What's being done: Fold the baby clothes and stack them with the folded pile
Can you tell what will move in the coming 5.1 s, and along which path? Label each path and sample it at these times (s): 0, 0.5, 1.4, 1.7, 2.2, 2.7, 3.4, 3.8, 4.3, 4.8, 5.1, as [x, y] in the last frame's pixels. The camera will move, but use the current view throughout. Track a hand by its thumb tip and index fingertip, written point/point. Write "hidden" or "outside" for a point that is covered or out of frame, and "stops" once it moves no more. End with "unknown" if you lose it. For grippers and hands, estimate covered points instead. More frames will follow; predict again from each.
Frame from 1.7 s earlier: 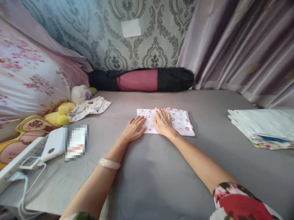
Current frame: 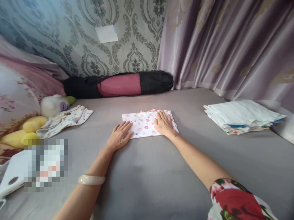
white baby shirt with pink print and pink collar: [149, 124] [149, 124] [150, 125] [151, 124] [151, 125] [150, 123] [153, 112] [153, 125] stops
left hand: [132, 133]/[133, 123] [133, 132]/[133, 123] [134, 118]/[135, 116] [133, 118]/[135, 116] [134, 117]/[135, 115] [130, 114]/[129, 113] [129, 111]/[130, 111] [127, 131]/[134, 126] [124, 139]/[135, 133] [145, 128]/[143, 127] [151, 122]/[150, 116]
right hand: [156, 119]/[157, 113] [163, 119]/[165, 113] [165, 115]/[164, 111] [164, 115]/[164, 111] [164, 114]/[163, 111] [169, 109]/[168, 108] [177, 109]/[173, 109] [181, 127]/[175, 127] [181, 135]/[174, 135] [168, 123]/[165, 124] [155, 123]/[153, 116]

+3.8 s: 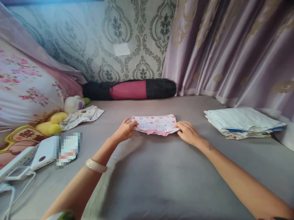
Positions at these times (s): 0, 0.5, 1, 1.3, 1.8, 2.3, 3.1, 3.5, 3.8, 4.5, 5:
left hand: [132, 129]/[138, 125] [129, 136]/[139, 132] [148, 127]/[147, 126] [153, 123]/[153, 118] [154, 124]/[153, 119] [156, 124]/[155, 120] [150, 123]/[148, 119] [144, 121]/[142, 118] [144, 122]/[141, 119] [139, 122]/[136, 119] [155, 126]/[151, 122]
right hand: [181, 129]/[175, 129] [181, 136]/[174, 136] [169, 124]/[167, 126] [158, 124]/[156, 118] [157, 125]/[155, 119] [159, 124]/[157, 119] unknown

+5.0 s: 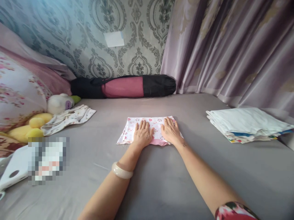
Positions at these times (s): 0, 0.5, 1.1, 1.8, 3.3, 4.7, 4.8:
left hand: [153, 129]/[148, 123] [146, 124]/[149, 124] [120, 118]/[120, 116] [113, 119]/[114, 118] [108, 118]/[110, 115] [144, 125]/[143, 120] [146, 125]/[145, 121]
right hand: [163, 125]/[165, 119] [152, 130]/[153, 122] [144, 125]/[147, 119] [136, 125]/[141, 118] [124, 127]/[127, 120] [152, 123]/[154, 117] [153, 124]/[154, 118]

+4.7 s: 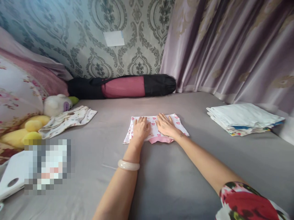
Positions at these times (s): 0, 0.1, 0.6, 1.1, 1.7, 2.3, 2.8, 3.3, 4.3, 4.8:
left hand: [149, 123]/[148, 119] [151, 124]/[149, 119] [152, 125]/[150, 120] [152, 125]/[150, 121] [153, 125]/[150, 121] [162, 140]/[158, 124] [146, 118]/[146, 119] [131, 122]/[129, 125] [136, 125]/[131, 129] unknown
right hand: [157, 121]/[157, 116] [157, 122]/[158, 117] [163, 120]/[164, 115] [165, 119]/[167, 116] [170, 121]/[171, 117] [161, 129]/[160, 121] [177, 116]/[172, 115] [180, 121]/[180, 125] [180, 116]/[176, 121] [175, 122]/[176, 122]

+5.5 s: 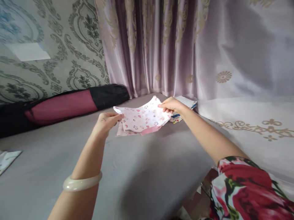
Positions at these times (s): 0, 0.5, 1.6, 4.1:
white baby shirt with pink print and pink collar: [142, 118] [169, 95] [175, 104] [145, 108]
left hand: [124, 115]/[122, 118] [155, 100]/[155, 103] [150, 115]/[151, 117] [118, 129]/[119, 126]
right hand: [158, 108]/[161, 109] [181, 88]/[182, 88] [185, 98]/[186, 95] [131, 130]/[131, 125]

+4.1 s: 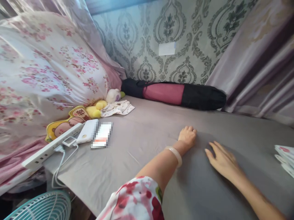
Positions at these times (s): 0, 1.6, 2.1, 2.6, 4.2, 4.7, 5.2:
cream baby garment with small print: [118, 108] hidden [122, 107] [129, 103] [190, 140] [186, 142] [188, 141]
right hand: [210, 149]/[210, 143] [193, 145]/[195, 139] stops

